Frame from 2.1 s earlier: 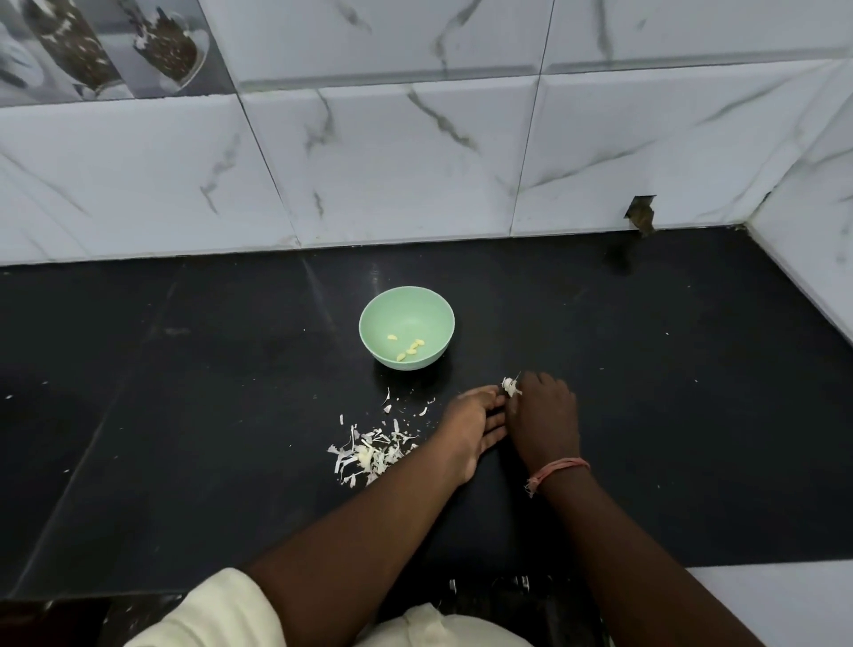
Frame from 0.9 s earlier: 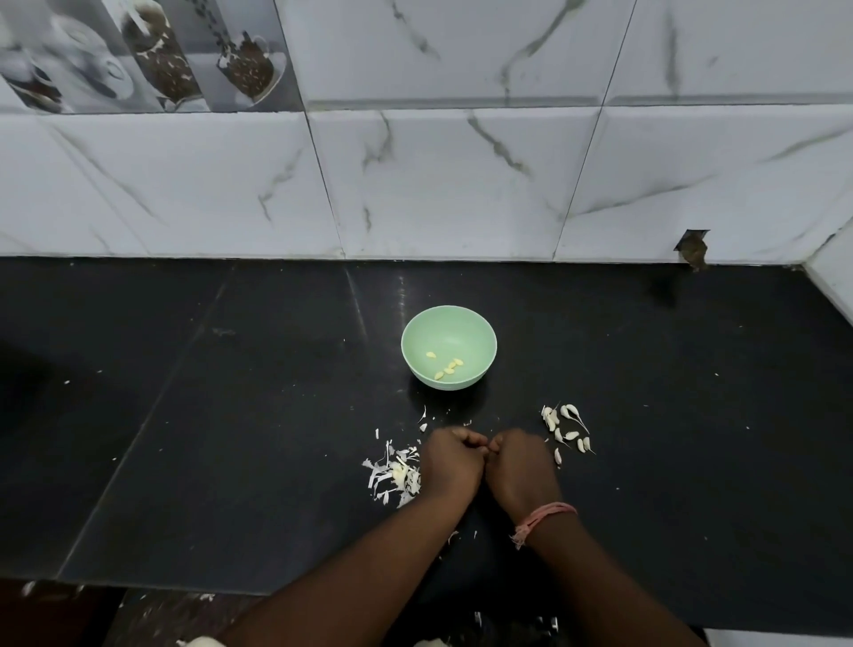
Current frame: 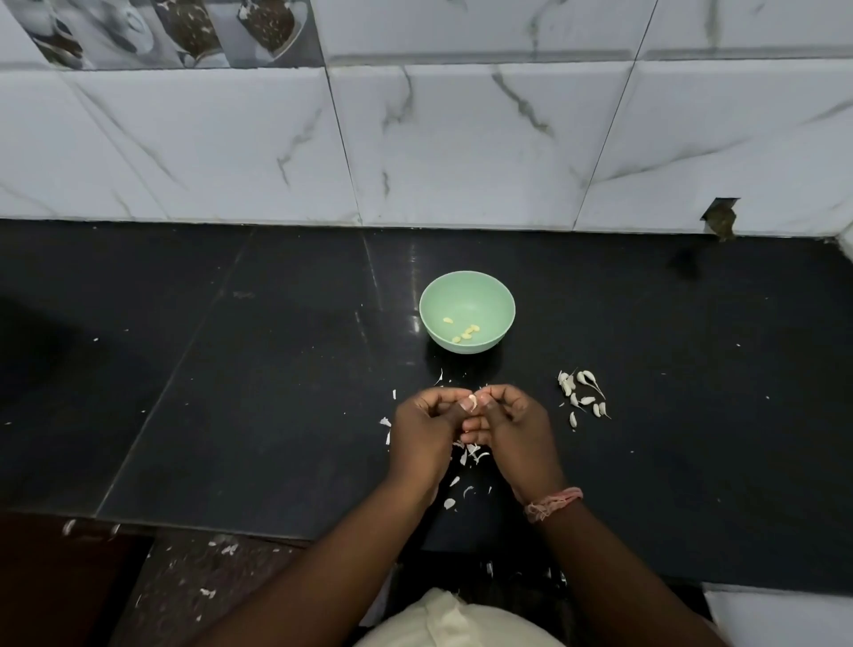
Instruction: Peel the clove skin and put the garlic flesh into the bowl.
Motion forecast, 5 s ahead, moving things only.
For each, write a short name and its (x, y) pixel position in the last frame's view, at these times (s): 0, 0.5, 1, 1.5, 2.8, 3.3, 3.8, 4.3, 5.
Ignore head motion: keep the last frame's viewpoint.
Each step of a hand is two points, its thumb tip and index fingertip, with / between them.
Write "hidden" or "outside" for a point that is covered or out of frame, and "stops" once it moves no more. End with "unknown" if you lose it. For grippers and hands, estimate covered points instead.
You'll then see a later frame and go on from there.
right hand: (482, 401)/(473, 403) (478, 403)/(470, 401) (481, 408)/(471, 399) (480, 413)/(482, 420) (484, 401)/(477, 400) (487, 398)/(477, 400) (481, 411)/(475, 393) (471, 412)/(467, 411) (475, 413)/(473, 418)

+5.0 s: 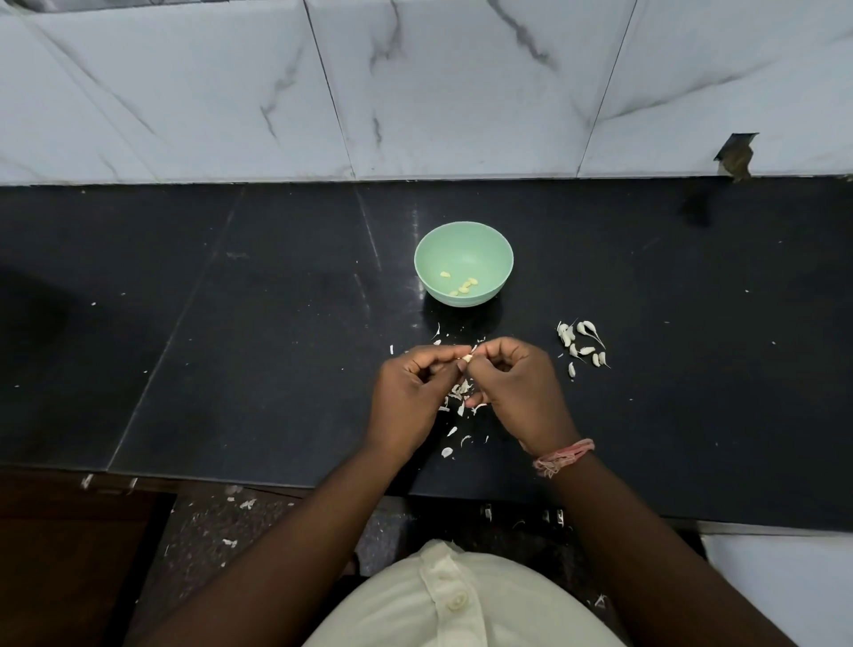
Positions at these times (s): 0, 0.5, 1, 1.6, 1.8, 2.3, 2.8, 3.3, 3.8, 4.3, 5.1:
small garlic clove: (468, 358) (461, 357) (444, 348) (459, 354) (461, 354) (464, 356) (468, 354) (456, 355) (441, 358) (453, 359) (462, 367)
left hand: (462, 364)/(468, 348) (456, 367)/(457, 352) (442, 358)/(438, 342) (455, 360)/(451, 349) (457, 361)/(455, 349) (456, 360)/(458, 352) (458, 361)/(466, 341) (454, 364)/(458, 355) (442, 367)/(446, 362) (448, 364)/(450, 361) (456, 369)/(456, 356)

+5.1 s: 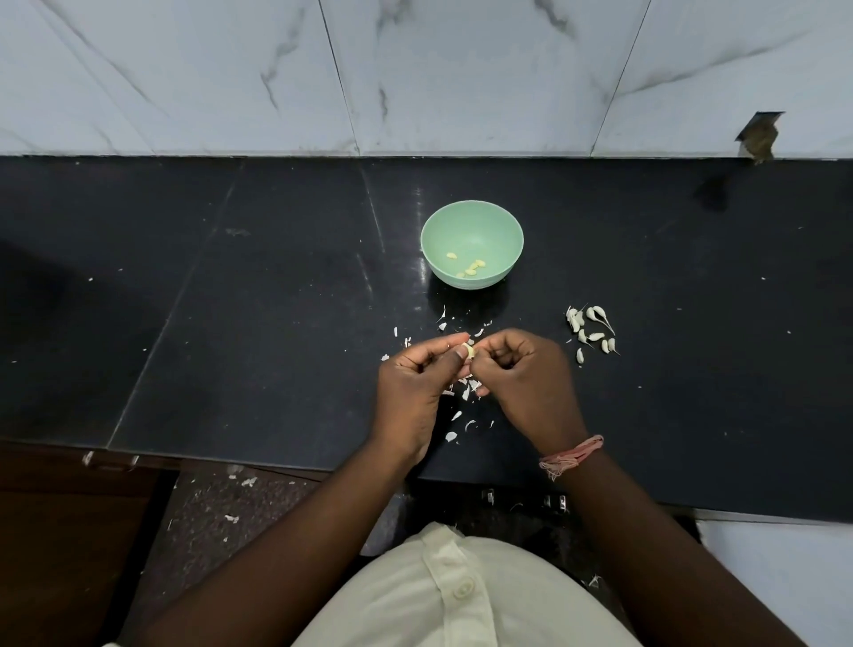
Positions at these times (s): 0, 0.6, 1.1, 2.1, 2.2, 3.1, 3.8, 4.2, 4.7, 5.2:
small garlic clove: (469, 351) (464, 340) (469, 349) (469, 353) (469, 351) (451, 341) (460, 346) (457, 348) stops
left hand: (463, 353)/(464, 339) (457, 345)/(460, 336) (463, 358)/(466, 345) (459, 358)/(468, 349) (459, 359)/(463, 336) (445, 348)/(451, 334) (459, 357)/(461, 333) stops
right hand: (477, 355)/(473, 361) (480, 348)/(472, 350) (476, 354)/(470, 354) (478, 355)/(472, 358) (479, 353)/(474, 357) (504, 351)/(481, 349) (473, 351)/(466, 342) (472, 355)/(467, 356) (464, 357)/(463, 366) (468, 361)/(469, 370)

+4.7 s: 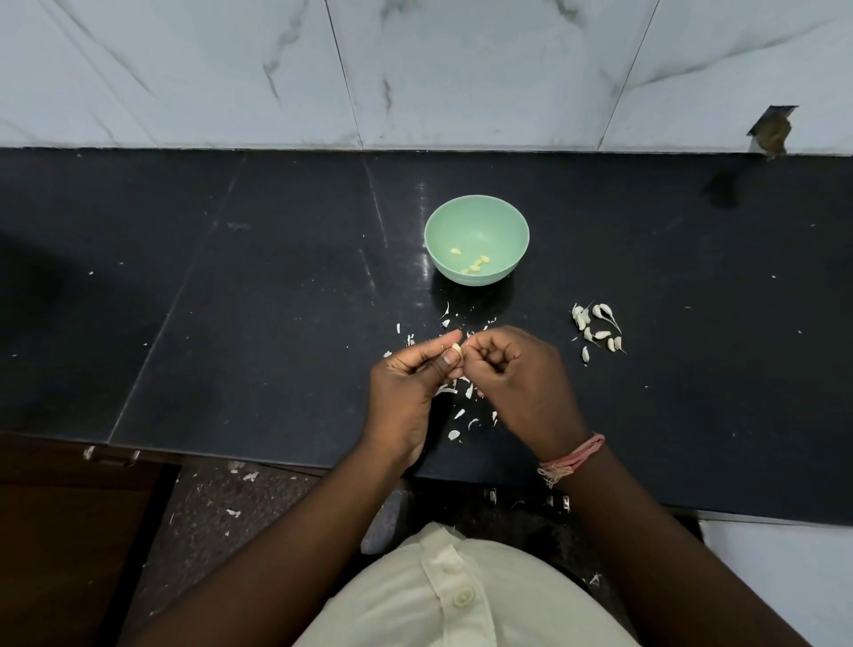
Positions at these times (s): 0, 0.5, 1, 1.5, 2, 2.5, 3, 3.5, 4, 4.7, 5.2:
small garlic clove: (457, 348) (463, 350) (465, 347) (466, 344) (459, 336) (458, 334) (487, 352) (475, 379) (464, 376) (467, 364) (473, 358)
left hand: (458, 358)/(457, 336) (462, 358)/(463, 337) (462, 354)/(463, 334) (458, 350)/(455, 308) (459, 344)/(457, 312) (457, 345)/(457, 319) (482, 359)/(486, 342) (470, 386)/(471, 369) (455, 373)/(456, 360) (462, 371)/(456, 348) (466, 361)/(462, 342)
right hand: (469, 355)/(467, 364) (472, 359)/(473, 368) (471, 347)/(466, 349) (472, 346)/(467, 349) (476, 344)/(469, 346) (472, 329)/(477, 341) (499, 355)/(492, 357) (493, 378)/(479, 385) (498, 377)/(485, 372) (478, 365)/(473, 364) (487, 363)/(479, 358)

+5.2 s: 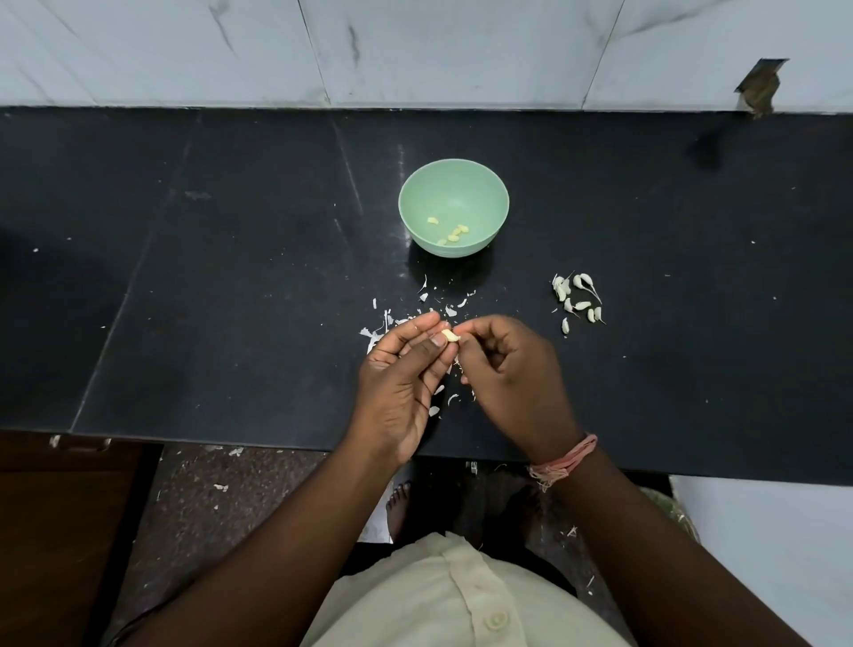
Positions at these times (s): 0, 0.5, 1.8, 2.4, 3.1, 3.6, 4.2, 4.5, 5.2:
small garlic clove: (450, 335) (448, 331) (454, 339) (448, 331) (444, 333) (414, 324) (447, 325) (452, 324) (450, 335)
left hand: (443, 339)/(439, 318) (441, 340)/(434, 321) (446, 339)/(444, 321) (440, 329)/(444, 306) (436, 337)/(439, 306) (409, 332)/(410, 299) (440, 329)/(435, 300) (447, 331)/(443, 300) (448, 338)/(439, 311)
right hand: (465, 340)/(457, 334) (459, 345)/(463, 345) (461, 345)/(461, 351) (463, 328)/(465, 334) (460, 330)/(462, 335) (451, 316)/(452, 330) (458, 321)/(470, 302) (473, 318)/(488, 304) (454, 339)/(468, 304)

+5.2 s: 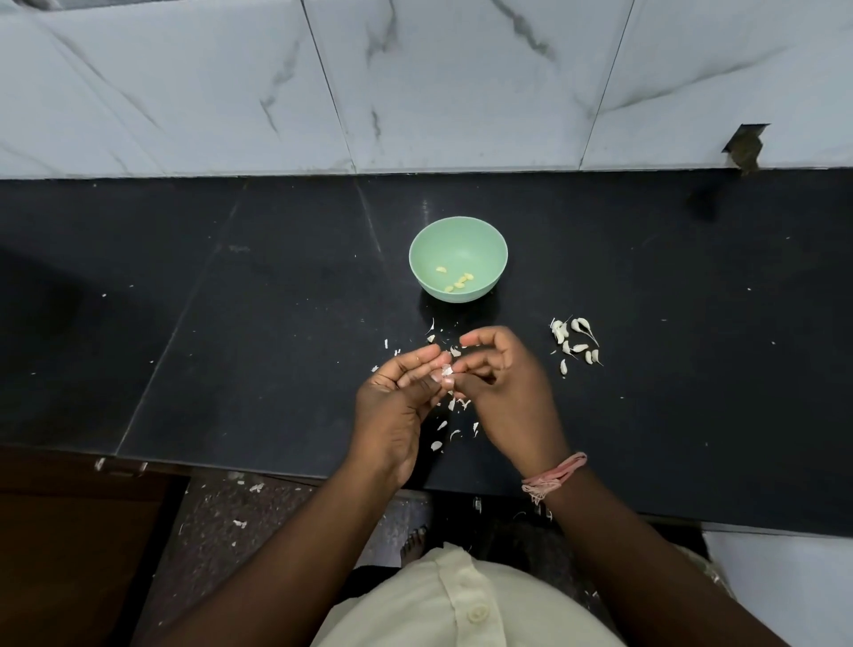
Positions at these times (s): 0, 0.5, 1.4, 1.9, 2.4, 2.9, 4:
small garlic clove: (445, 372) (434, 369) (443, 363) (431, 345) (432, 334) (430, 327) (433, 343)
left hand: (444, 375)/(436, 351) (432, 378)/(430, 342) (444, 372)/(429, 343) (432, 353)/(418, 330) (432, 341)/(420, 316) (429, 337)/(424, 310) (435, 351)/(421, 319)
right hand: (450, 377)/(461, 345) (462, 360)/(472, 346) (468, 358)/(461, 357) (436, 349)/(439, 356) (440, 341)/(440, 343) (449, 329)/(439, 335) (464, 325)/(457, 318)

